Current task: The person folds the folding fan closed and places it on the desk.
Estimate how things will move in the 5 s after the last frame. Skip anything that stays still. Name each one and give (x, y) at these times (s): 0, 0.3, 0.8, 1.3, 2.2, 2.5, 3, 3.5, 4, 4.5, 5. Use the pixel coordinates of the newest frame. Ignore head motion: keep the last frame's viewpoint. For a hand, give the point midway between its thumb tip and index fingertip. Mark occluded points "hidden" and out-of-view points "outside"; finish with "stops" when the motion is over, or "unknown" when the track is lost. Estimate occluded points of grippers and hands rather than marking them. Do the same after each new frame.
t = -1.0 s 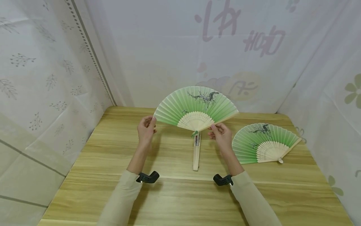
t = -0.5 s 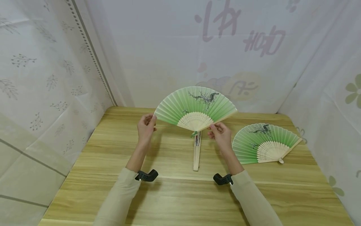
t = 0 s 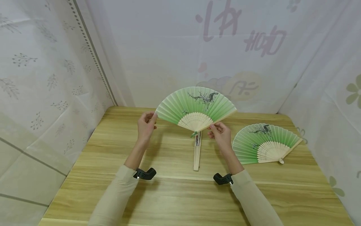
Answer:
green folding fan with tassel: (196, 110) (196, 110) (195, 112) (194, 113) (193, 115) (193, 115) (193, 116) stops
left hand: (151, 115) (151, 114) (152, 114) (153, 114) (156, 113) (156, 113) (157, 112) (158, 111) (160, 111) stops
right hand: (207, 126) (206, 126) (205, 126) (203, 126) (201, 126) (201, 126) (200, 127) (199, 127) stops

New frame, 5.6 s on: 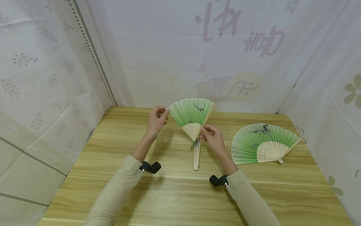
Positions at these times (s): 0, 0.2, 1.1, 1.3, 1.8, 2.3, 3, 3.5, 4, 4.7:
right hand: (197, 129) (196, 129) (194, 129) (194, 129) (193, 129) (193, 129) (192, 129) stops

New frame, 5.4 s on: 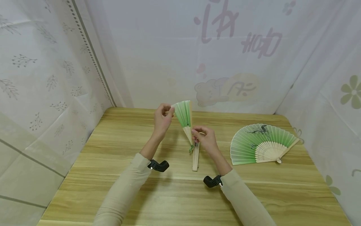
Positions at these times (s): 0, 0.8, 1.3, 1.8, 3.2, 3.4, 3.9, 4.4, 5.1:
left hand: (169, 108) (169, 108) (168, 108) (169, 108) (175, 111) stops
right hand: (187, 131) (187, 132) (187, 132) (185, 133) (185, 135) (185, 135) (185, 136) (183, 136) (181, 136)

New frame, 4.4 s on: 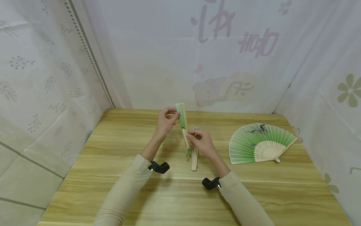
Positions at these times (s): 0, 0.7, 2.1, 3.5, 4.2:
green folding fan with tassel: (183, 126) (182, 126) (183, 128) (183, 131) (178, 135)
left hand: (174, 112) (173, 112) (174, 113) (177, 135) (171, 139)
right hand: (182, 136) (180, 136) (179, 137) (180, 137) (176, 140)

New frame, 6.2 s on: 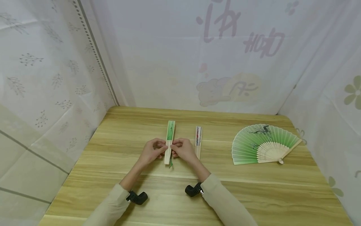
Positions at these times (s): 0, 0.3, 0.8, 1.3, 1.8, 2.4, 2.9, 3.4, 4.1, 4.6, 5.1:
left hand: (162, 146) (160, 147) (159, 148) (157, 148) (159, 146) (176, 141) (195, 141) (216, 150) (227, 162) (230, 166) (229, 166)
right hand: (166, 146) (165, 147) (164, 148) (162, 149) (170, 144) (196, 137) (222, 135) (244, 138) (270, 141) (289, 147) (287, 151)

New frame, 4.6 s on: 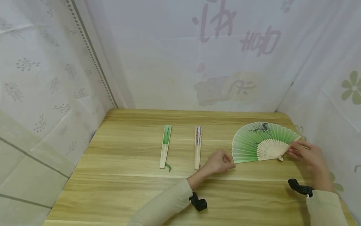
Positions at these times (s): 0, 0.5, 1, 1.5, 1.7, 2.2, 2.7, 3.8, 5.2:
green folding fan: (266, 141) (266, 141) (266, 140) (266, 141) (266, 140) (267, 139) (270, 136) (263, 120) (202, 111)
left hand: (230, 165) (230, 164) (231, 162) (231, 163) (231, 164) (231, 164) (230, 161) (222, 153) (155, 122)
right hand: (288, 144) (286, 149) (283, 148) (283, 149) (283, 149) (285, 148) (287, 143) (283, 127) (215, 126)

